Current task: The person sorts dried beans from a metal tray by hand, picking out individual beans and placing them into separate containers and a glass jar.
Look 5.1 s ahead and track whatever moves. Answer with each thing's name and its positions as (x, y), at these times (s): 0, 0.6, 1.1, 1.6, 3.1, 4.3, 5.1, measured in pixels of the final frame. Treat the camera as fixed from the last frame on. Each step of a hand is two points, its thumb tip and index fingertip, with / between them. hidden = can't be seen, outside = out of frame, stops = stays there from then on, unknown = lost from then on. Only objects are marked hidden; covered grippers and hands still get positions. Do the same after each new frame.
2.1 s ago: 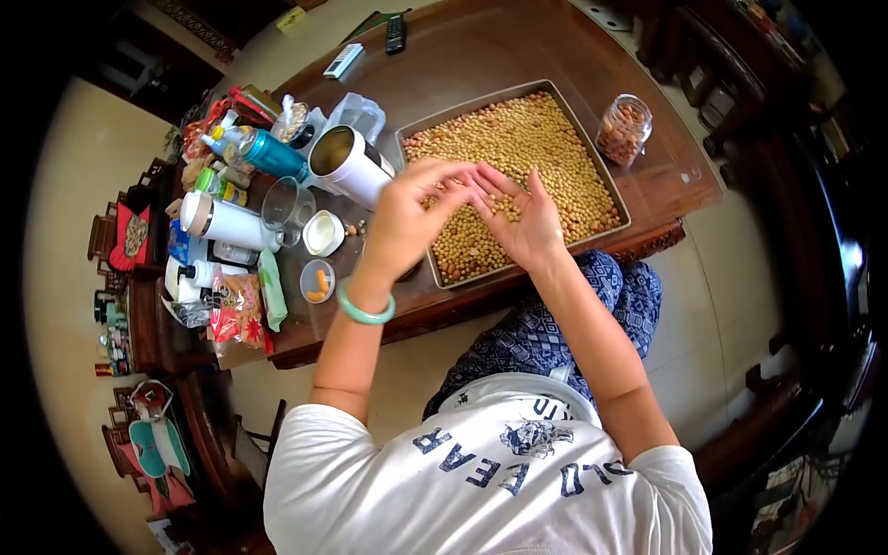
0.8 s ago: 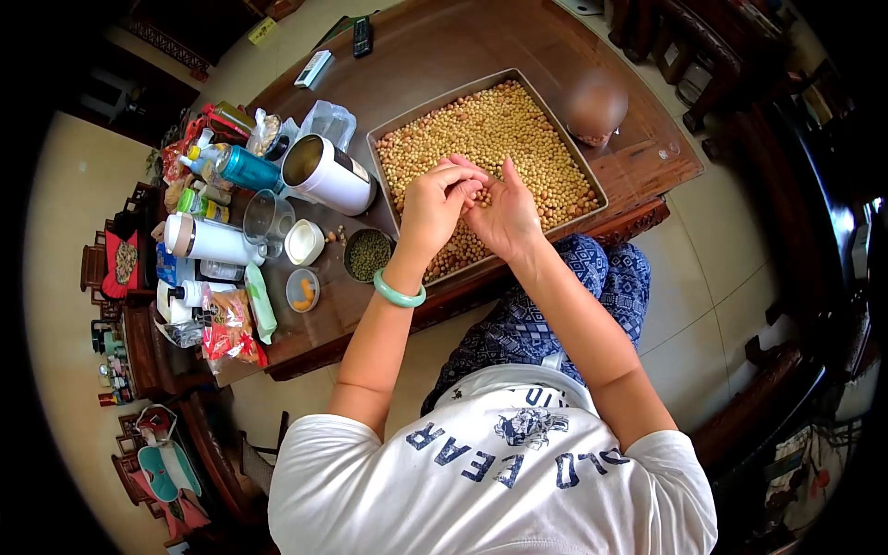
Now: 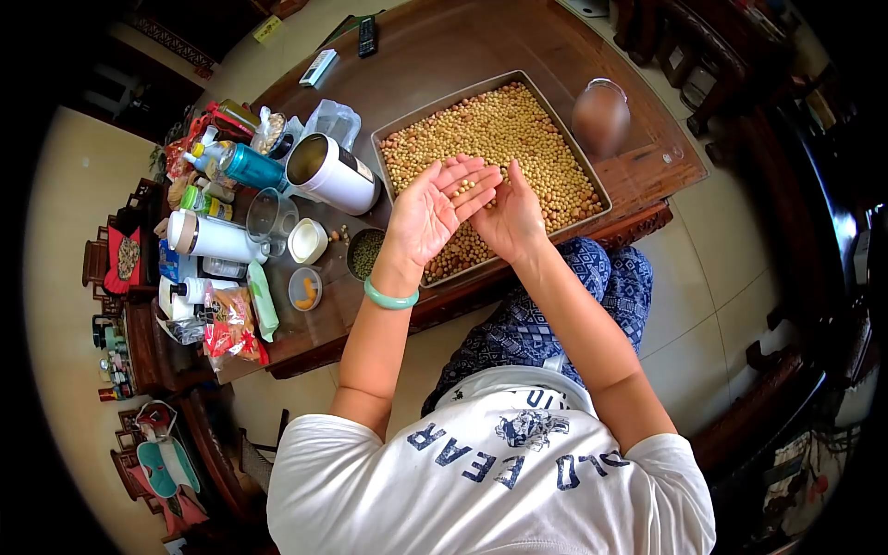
left hand: (440, 161)/(478, 164) (223, 149)/(270, 121) (439, 193)/(438, 178) (476, 202)/(482, 183) (311, 153)/(314, 142) (475, 209)/(476, 189) (487, 206)/(488, 188)

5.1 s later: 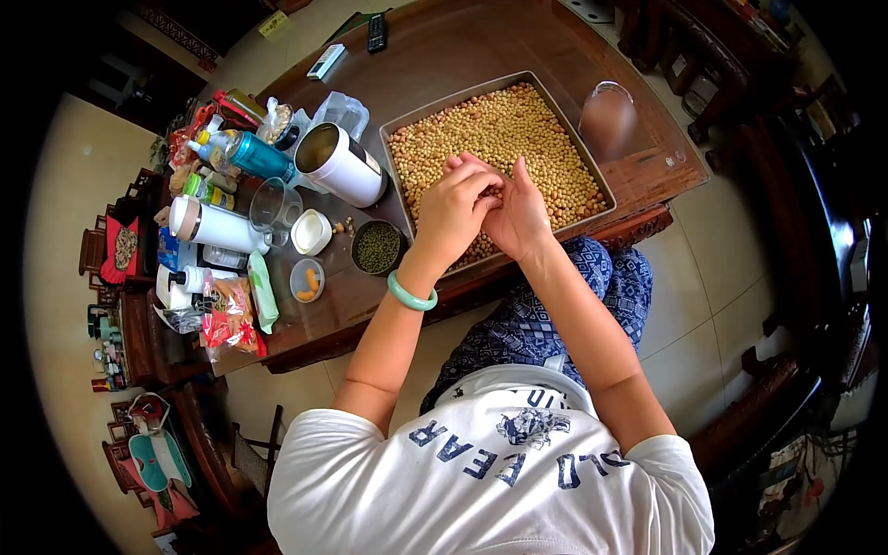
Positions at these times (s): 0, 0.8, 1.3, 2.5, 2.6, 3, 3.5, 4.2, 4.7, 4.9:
left hand: (496, 201)/(497, 183) (488, 201)/(487, 191) (467, 175)/(471, 166) (357, 148)/(365, 137) (416, 174)/(418, 160) (485, 197)/(489, 182) (485, 195)/(483, 182) (486, 188)/(489, 181) (489, 197)/(488, 190) (491, 201)/(492, 194)

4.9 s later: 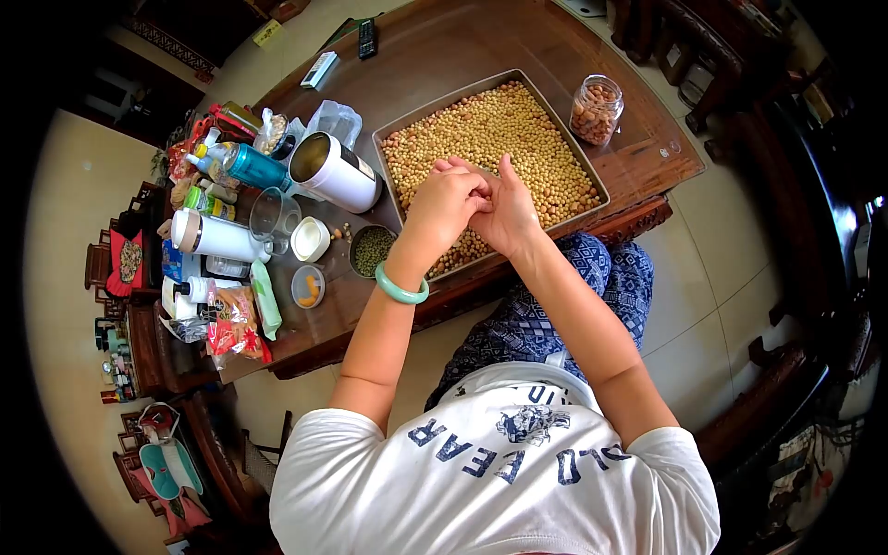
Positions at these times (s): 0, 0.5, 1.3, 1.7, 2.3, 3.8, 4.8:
left hand: (482, 202)/(483, 194) (474, 183)/(475, 179) (316, 177)/(339, 134) (429, 177)/(455, 148) (333, 217)/(358, 172) (398, 264)/(333, 224) (315, 291)/(306, 296)
right hand: (508, 153)/(449, 159) (506, 157)/(459, 166) (510, 147)/(450, 149) (507, 134)/(445, 123) (520, 135)/(486, 121) (511, 188)/(501, 171) (622, 288)/(634, 268)

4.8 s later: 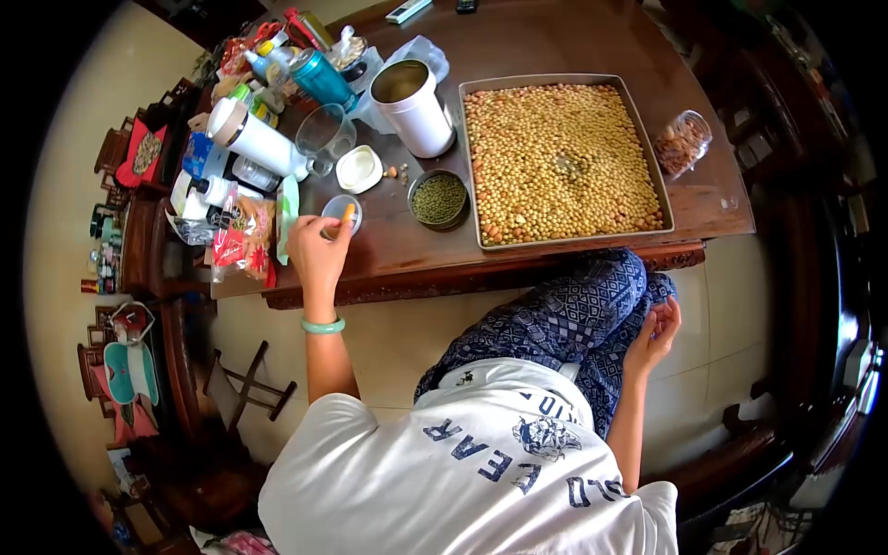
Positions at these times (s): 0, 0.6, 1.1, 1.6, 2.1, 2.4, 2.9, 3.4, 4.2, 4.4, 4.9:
orange snack stick: (348, 214) outside hidden hidden hidden hidden hidden hidden hidden hidden hidden
left hand: (350, 225)/(337, 228) outside/(529, 546) (425, 494)/(487, 420) (470, 237)/(440, 187) (475, 226)/(437, 179) (477, 214)/(473, 185) (485, 215)/(490, 196) (486, 215)/(493, 199) (505, 173)/(513, 157) (507, 177)/(514, 163) (532, 102)/(536, 102)
right hand: (654, 313)/(669, 299) (639, 317)/(651, 303) (638, 317)/(651, 304) (646, 281)/(656, 265) (657, 244)/(660, 232) (648, 203)/(646, 195) (575, 121)/(575, 116) (575, 116)/(572, 108) (557, 102)/(559, 98) (560, 104)/(562, 101) (658, 79)/(662, 70)

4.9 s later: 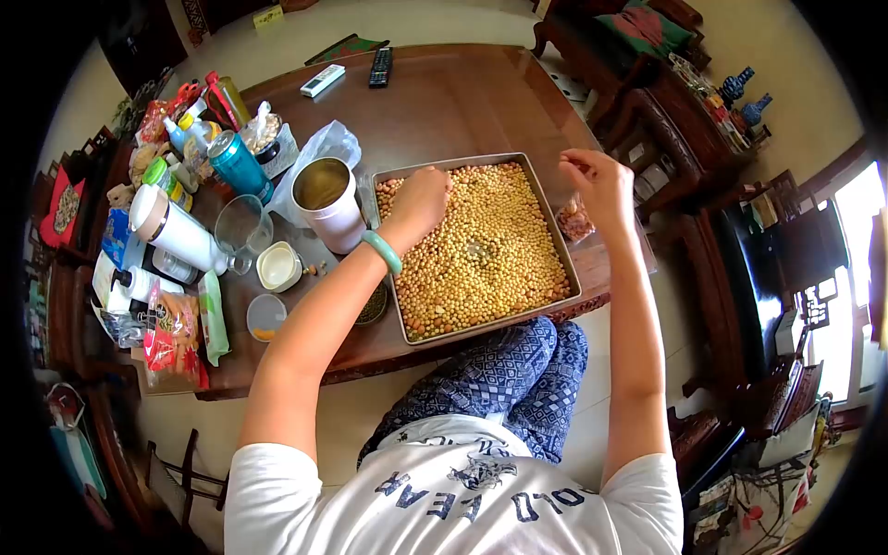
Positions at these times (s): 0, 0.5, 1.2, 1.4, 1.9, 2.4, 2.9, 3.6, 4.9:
left hand: (443, 191)/(446, 191) (448, 192)/(448, 192) (448, 201)/(444, 200) (407, 237)/(405, 235) (326, 265)/(324, 259) (395, 230)/(397, 220) (427, 189)/(431, 181) (441, 191)/(437, 188) (448, 292)/(448, 282)
right hand: (566, 165)/(569, 154) (609, 189)/(612, 179) (560, 241)/(561, 225) (541, 269)/(542, 254) (540, 274)/(539, 266) (538, 278)/(534, 274) (540, 279)/(535, 278) (537, 279)/(535, 278) (552, 276)/(550, 267)

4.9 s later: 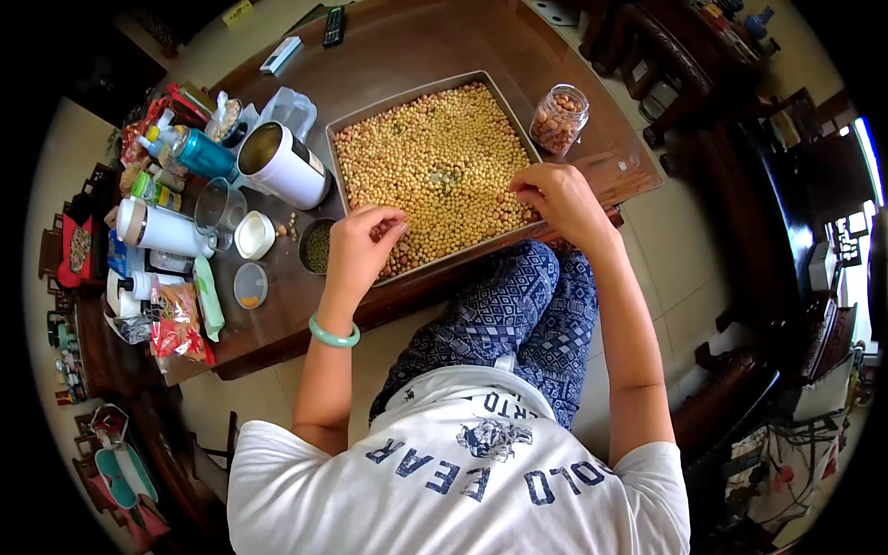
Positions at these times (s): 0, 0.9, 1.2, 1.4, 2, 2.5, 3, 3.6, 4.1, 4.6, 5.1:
left hand: (404, 227)/(403, 216) (409, 248)/(409, 237) (429, 257)/(438, 250) (428, 256)/(435, 249) (444, 231)/(443, 223) (457, 215)/(455, 206) (570, 93)/(569, 80) (428, 204)/(429, 194) (409, 223)/(410, 214) stops
right hand: (523, 194)/(519, 183) (500, 184)/(501, 179) (508, 190)/(511, 199) (507, 188)/(511, 199) (501, 217)/(500, 208) (496, 218)/(500, 206) (494, 210)/(507, 207) (577, 90)/(576, 87) (572, 88)/(558, 69) (512, 131)/(504, 128) (510, 123)/(503, 118)

